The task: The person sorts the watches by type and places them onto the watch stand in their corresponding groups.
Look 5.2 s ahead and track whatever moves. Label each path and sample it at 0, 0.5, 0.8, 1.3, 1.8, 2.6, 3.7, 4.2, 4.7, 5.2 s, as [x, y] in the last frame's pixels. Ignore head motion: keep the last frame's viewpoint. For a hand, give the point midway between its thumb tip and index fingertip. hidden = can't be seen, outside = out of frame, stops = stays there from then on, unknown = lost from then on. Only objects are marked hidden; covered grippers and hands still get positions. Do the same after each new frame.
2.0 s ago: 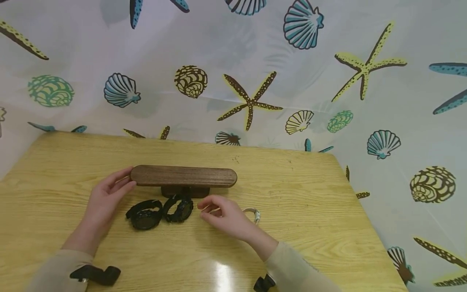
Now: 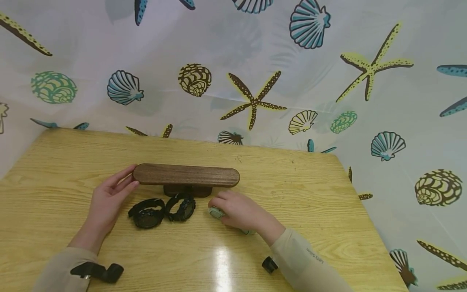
white square-faced watch: [217, 213] [220, 206] [227, 200] [244, 182] [241, 179] [237, 177] [209, 176] stops
right hand: [205, 205] [207, 199] [214, 192] [231, 177] [229, 173] [225, 174] [198, 172] [195, 172] [208, 187] [225, 215]

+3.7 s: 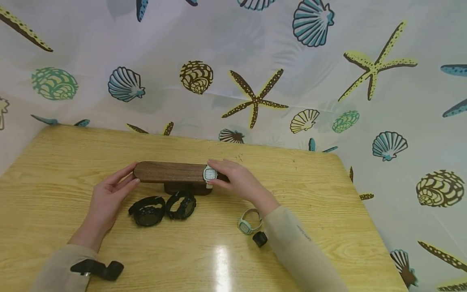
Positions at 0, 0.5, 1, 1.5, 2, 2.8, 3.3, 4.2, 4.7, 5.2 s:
white square-faced watch: [249, 223] [249, 223] [249, 223] [249, 223] [247, 226] [243, 218] [242, 183] [238, 172] stops
right hand: [199, 170] [196, 170] [209, 186] [226, 213] [233, 216] [230, 210] [230, 180] [224, 171] stops

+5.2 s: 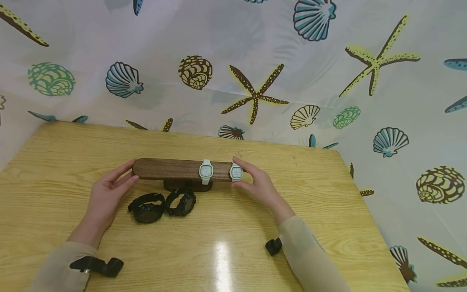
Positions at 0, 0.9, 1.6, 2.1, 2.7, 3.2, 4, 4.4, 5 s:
white square-faced watch: [236, 172] [223, 172] stops
black sports watch: [147, 209] [147, 209] [147, 209] [147, 209] [147, 209] [148, 209] [143, 207] [124, 197] [117, 167]
left hand: [133, 166] [133, 166] [134, 166] [134, 166] [133, 168] [151, 199] [146, 198] [125, 186] [113, 157]
right hand: [221, 169] [210, 169] [220, 170] stops

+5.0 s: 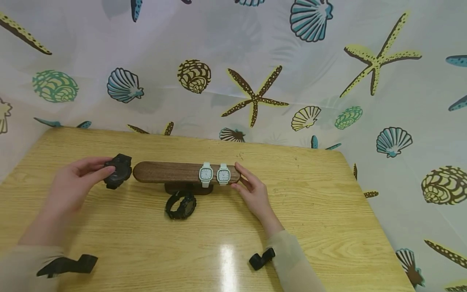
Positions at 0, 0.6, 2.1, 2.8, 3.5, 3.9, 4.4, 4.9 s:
black sports watch: [118, 170] [129, 172] [165, 172] [179, 173] stops
black sports watch: [181, 205] [181, 205] [181, 205] [181, 205] [181, 205] [184, 206] [185, 205] [183, 216]
left hand: [114, 161] [124, 162] [156, 171] [169, 172] [178, 191] [179, 200] [181, 199] [175, 206]

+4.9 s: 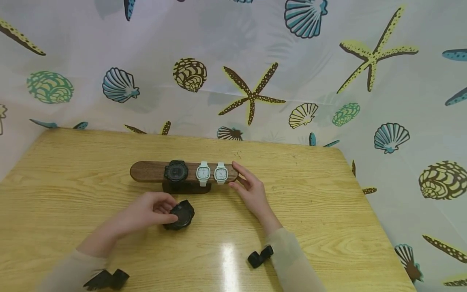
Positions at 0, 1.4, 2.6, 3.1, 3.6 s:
black sports watch: [180, 215] [121, 164] [137, 172] [147, 173] [149, 173]
left hand: [173, 205] [112, 162] [129, 166] [140, 165] [132, 161]

